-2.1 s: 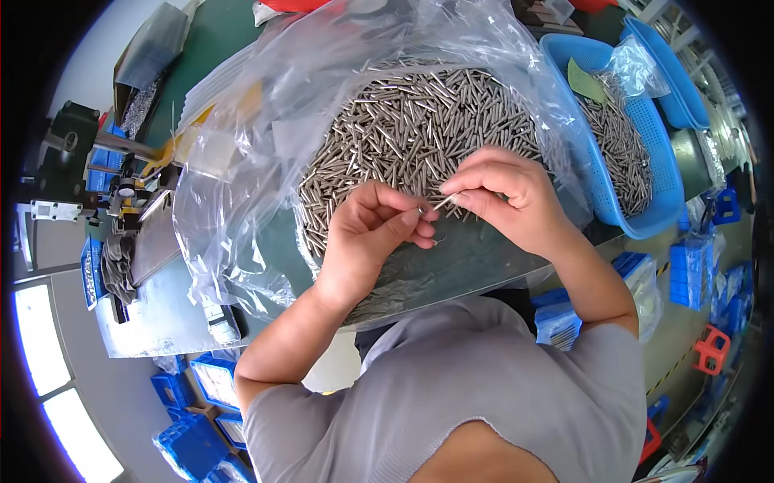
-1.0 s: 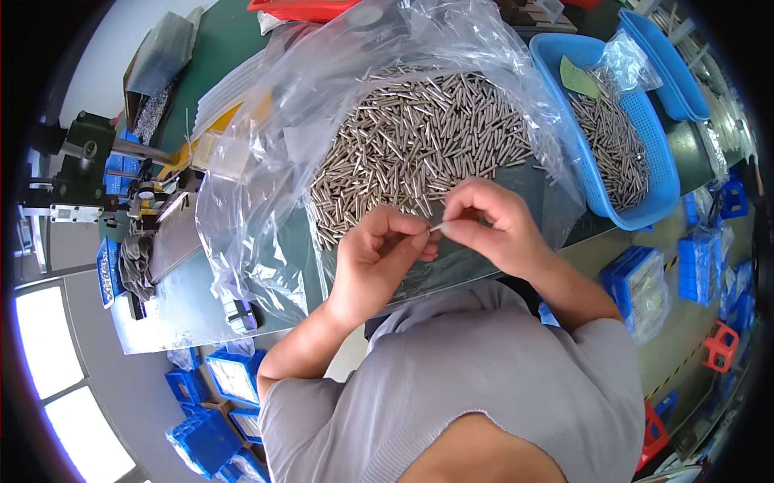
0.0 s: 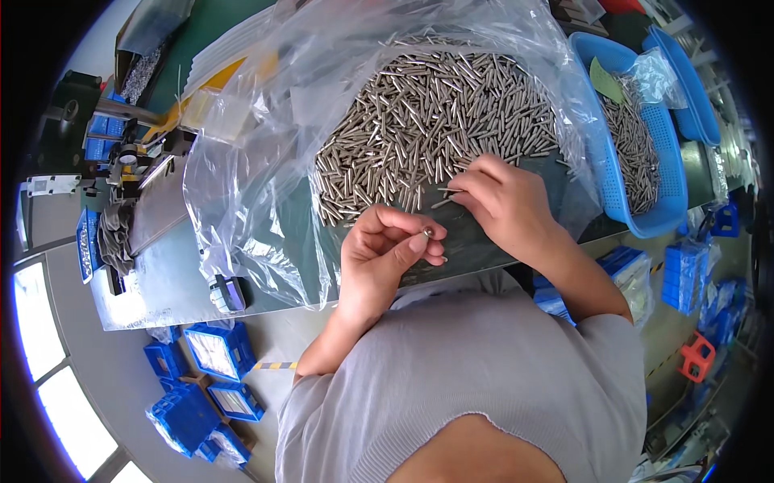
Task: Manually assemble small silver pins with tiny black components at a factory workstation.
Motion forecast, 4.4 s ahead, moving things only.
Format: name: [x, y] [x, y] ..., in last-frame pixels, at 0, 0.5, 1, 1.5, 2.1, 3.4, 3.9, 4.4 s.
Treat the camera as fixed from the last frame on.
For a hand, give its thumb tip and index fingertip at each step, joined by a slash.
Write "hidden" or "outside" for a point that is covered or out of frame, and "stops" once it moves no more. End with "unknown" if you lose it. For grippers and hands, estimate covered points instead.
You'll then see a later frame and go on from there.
small metal ring: [428, 232] [427, 232] [428, 231] [431, 233] [416, 228] [409, 238] stops
silver pin: [449, 190] [434, 227] [433, 227] [433, 232] hidden hidden hidden hidden
left hand: [420, 235]/[418, 229] [420, 237]/[424, 226] [419, 234]/[423, 226] [422, 239]/[425, 230] [407, 233]/[408, 224] [402, 244]/[401, 237] [393, 243]/[392, 237] [398, 239]/[397, 233]
right hand: [464, 197]/[461, 188] [448, 222]/[451, 216] [452, 217]/[451, 208] [448, 225]/[450, 222] [445, 211]/[444, 197] [480, 164]/[464, 164] [439, 199]/[444, 190] [441, 203]/[446, 195]

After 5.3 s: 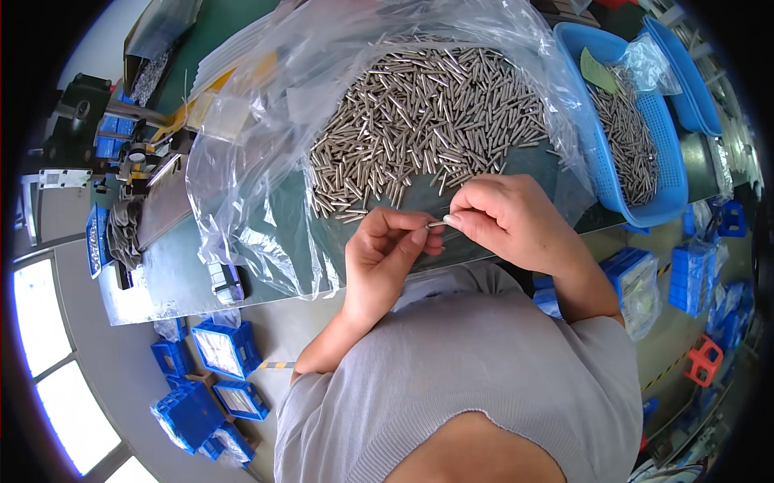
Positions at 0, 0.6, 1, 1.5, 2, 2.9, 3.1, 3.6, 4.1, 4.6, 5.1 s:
small metal ring: [427, 227] [447, 212] [418, 211] [410, 208] [412, 209] stops
silver pin: [438, 223] [450, 210] hidden hidden hidden hidden hidden hidden hidden hidden hidden
silver pin: hidden hidden hidden hidden [442, 184] [424, 207] hidden hidden hidden hidden hidden
left hand: [420, 231]/[423, 222] [438, 217]/[438, 213] [412, 215]/[413, 208] [403, 213]/[401, 206] [403, 214]/[404, 207] [410, 214]/[408, 208] stops
right hand: [459, 217]/[468, 211] [455, 206]/[461, 203] [613, 139]/[621, 140] [460, 200]/[456, 194] [458, 182]/[454, 173] [439, 199]/[436, 192] [433, 202]/[429, 197] [486, 133]/[469, 136] [436, 183]/[439, 174] [437, 188]/[436, 186] [428, 206]/[431, 202]

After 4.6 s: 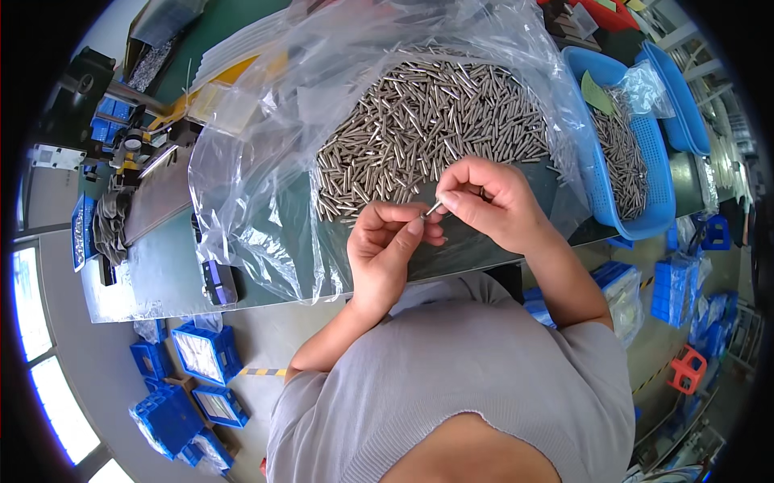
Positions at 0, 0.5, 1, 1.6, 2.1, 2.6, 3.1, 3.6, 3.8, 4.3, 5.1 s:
silver pin: hidden hidden [456, 192] [434, 210] [438, 211] hidden hidden hidden hidden hidden hidden
silver pin: hidden hidden hidden hidden hidden [459, 192] [447, 202] [434, 211] [434, 211] hidden hidden
right hand: [448, 197]/[446, 196] [436, 214]/[440, 211] [464, 195]/[464, 184] [448, 200]/[450, 195] [456, 194]/[457, 195] [471, 198]/[473, 189] [455, 195]/[457, 190] [450, 201]/[452, 200] [450, 200]/[451, 199] [439, 215]/[442, 211] [468, 206]/[473, 199]

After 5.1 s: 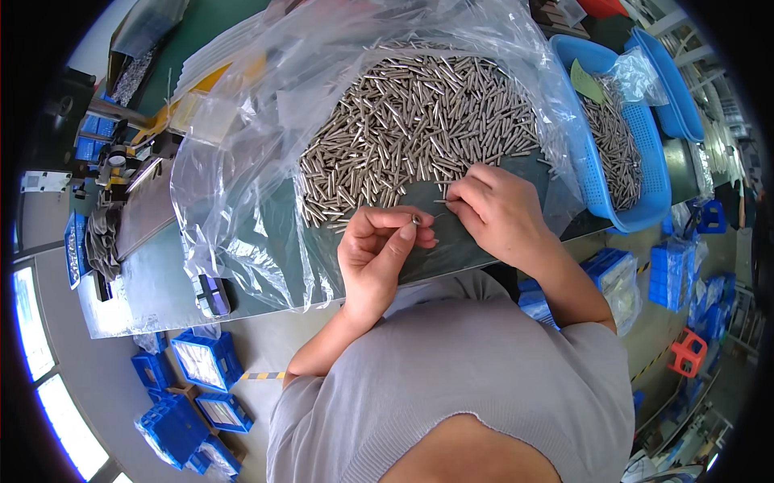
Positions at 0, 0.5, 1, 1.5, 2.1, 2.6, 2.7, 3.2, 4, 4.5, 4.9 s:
silver pin: [444, 202] [431, 217] hidden hidden hidden hidden hidden hidden hidden hidden hidden
silver pin: hidden hidden hidden hidden hidden hidden hidden hidden [458, 215] [438, 225] hidden
right hand: [458, 204]/[463, 197] [449, 207]/[456, 202] [429, 214]/[436, 210] [473, 187]/[473, 189] [457, 203]/[465, 197] [432, 218]/[442, 209] [429, 219]/[440, 211] [625, 138]/[631, 136] [473, 216]/[480, 208] [453, 218]/[465, 211] [434, 229]/[447, 219]

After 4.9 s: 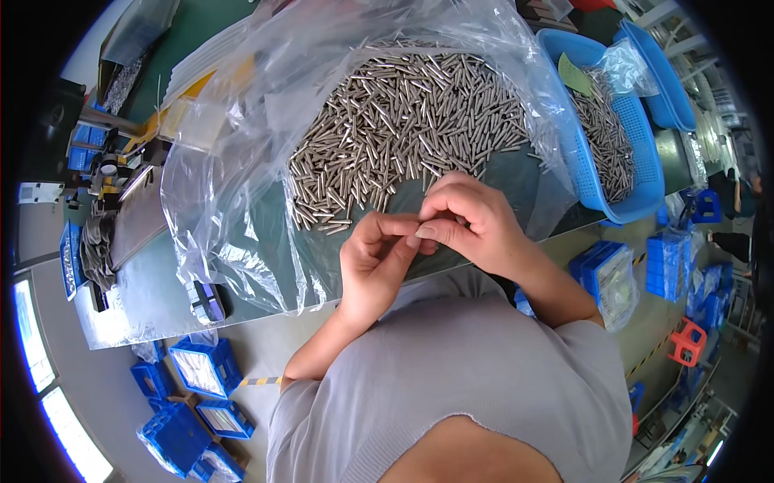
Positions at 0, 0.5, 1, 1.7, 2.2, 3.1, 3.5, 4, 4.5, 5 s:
silver pin: hidden hidden hidden hidden hidden [428, 192] [425, 217] hidden hidden hidden
left hand: [413, 236]/[416, 229] [411, 233]/[411, 229] [409, 233]/[410, 227] [408, 234]/[409, 228] [408, 232]/[409, 226] [406, 229]/[405, 225] [407, 230]/[407, 223] [408, 230]/[408, 224] [406, 228]/[406, 224] [398, 227]/[396, 221]
right hand: [424, 228]/[436, 217] [508, 173]/[506, 169] [478, 193]/[479, 186] [438, 211]/[435, 208] [429, 222]/[428, 217] [446, 194]/[449, 187] [440, 208]/[443, 204] [422, 223]/[428, 215] [487, 153]/[477, 162] [432, 203]/[432, 192]

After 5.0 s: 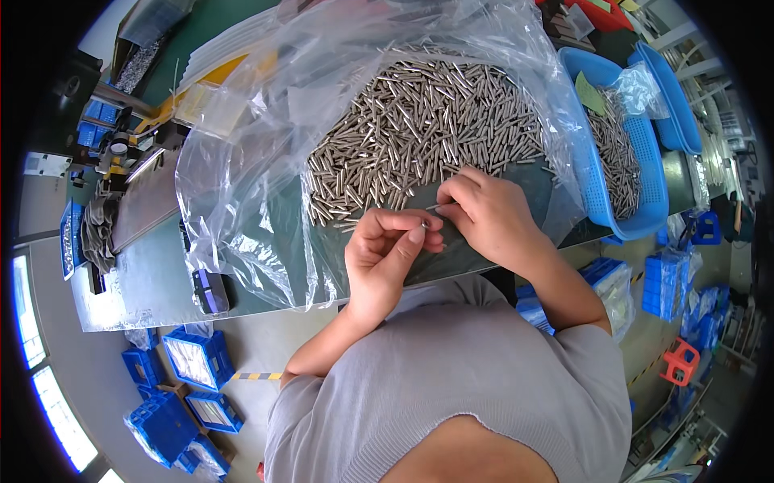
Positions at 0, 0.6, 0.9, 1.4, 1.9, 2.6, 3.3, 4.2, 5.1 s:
silver pin: [433, 206] [439, 223] [436, 225] [431, 228] [444, 217] hidden hidden hidden hidden
silver pin: hidden hidden hidden hidden hidden [448, 206] [441, 227] [484, 191] [475, 202]
left hand: [417, 230]/[416, 223] [421, 230]/[421, 224] [423, 230]/[424, 224] [430, 232]/[428, 223] [429, 233]/[427, 227] [422, 230]/[420, 224] [427, 238]/[428, 232] [321, 284]/[304, 286] [452, 239]/[434, 211]
right hand: [449, 209]/[450, 198] [452, 212]/[460, 207] [430, 225]/[442, 215] [436, 216]/[448, 216] [455, 196]/[460, 202] [464, 208]/[466, 200] [449, 217]/[455, 215] [484, 181]/[488, 197] [483, 180]/[480, 194]

